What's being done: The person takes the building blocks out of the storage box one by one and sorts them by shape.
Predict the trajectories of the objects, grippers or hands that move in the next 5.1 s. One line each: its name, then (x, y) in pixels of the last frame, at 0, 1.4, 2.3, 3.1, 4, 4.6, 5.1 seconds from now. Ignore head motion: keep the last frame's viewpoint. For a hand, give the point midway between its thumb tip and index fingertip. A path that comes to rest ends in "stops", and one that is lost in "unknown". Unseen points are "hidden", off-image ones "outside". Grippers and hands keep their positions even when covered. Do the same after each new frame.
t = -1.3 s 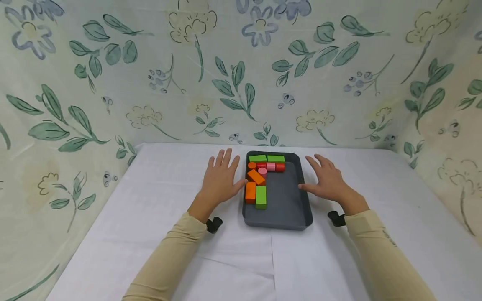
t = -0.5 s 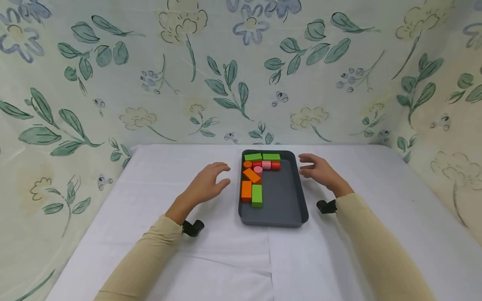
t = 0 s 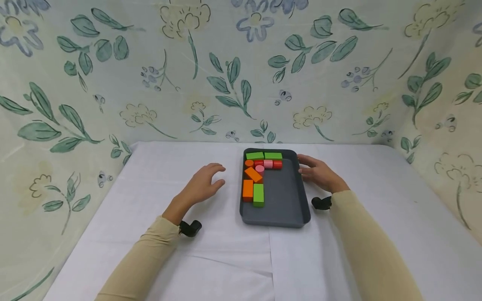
green rectangular block: (258, 194) (258, 194) (258, 194) (263, 194) (265, 196) (260, 182) (225, 158)
left hand: (228, 177) (250, 162) (266, 196) (270, 193) (272, 197) (269, 182) (233, 160)

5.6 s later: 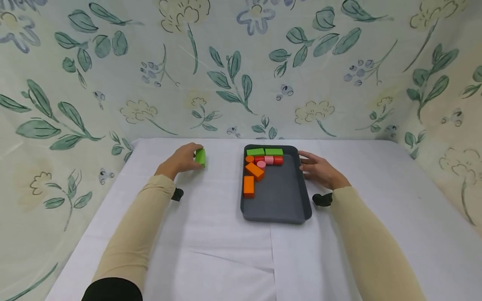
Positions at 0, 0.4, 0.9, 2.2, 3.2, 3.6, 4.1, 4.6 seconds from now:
green rectangular block: (200, 157) (199, 159) (213, 159) (227, 163) (228, 163) (229, 167) stops
left hand: (205, 157) (205, 159) (218, 159) (233, 163) (233, 163) (235, 154) (251, 157) (255, 156)

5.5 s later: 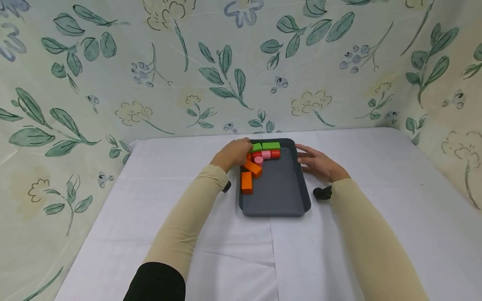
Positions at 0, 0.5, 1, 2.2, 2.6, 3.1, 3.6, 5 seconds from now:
green rectangular block: (255, 147) (253, 149) (254, 150) (254, 146) (245, 146) (223, 148) (209, 149) (215, 158)
left hand: (253, 157) (256, 152) (260, 152) (259, 145) (251, 145) (228, 148) (213, 148) (219, 157)

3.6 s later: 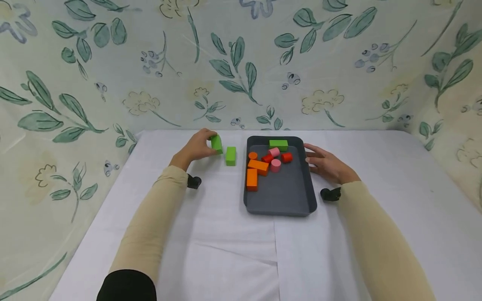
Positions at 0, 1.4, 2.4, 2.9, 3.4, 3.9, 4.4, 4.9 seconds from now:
green rectangular block: (217, 144) (223, 154) stops
left hand: (220, 143) (226, 153) (238, 138) (274, 140) (281, 150) stops

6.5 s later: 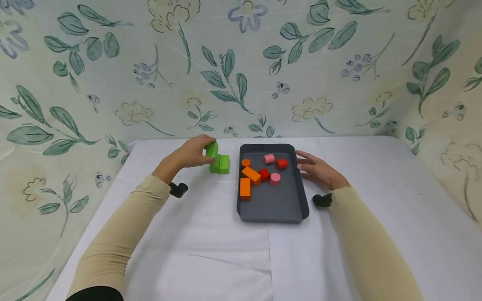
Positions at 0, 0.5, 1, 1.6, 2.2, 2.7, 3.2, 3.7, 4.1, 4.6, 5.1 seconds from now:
green rectangular block: (212, 150) (201, 158) (201, 158) (201, 159) (204, 161) stops
left hand: (218, 151) (207, 158) (207, 157) (207, 158) (211, 161) (213, 161) (214, 160) (230, 163) (253, 186) stops

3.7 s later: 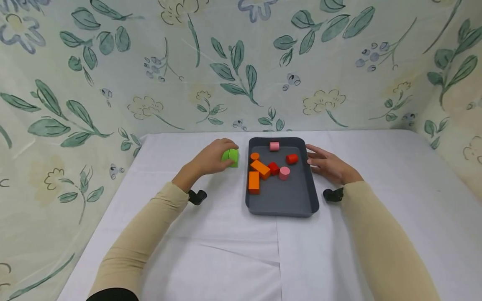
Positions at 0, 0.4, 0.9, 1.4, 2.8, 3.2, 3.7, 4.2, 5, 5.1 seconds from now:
orange rectangular block: (254, 181) (254, 181) (256, 182) (257, 182) (247, 167) (228, 162) (206, 155) (196, 152) (200, 152) (201, 151)
left hand: (239, 157) (262, 180) (267, 182) (265, 182) (255, 167) (235, 161) (212, 155) (203, 151) (205, 149) (207, 154)

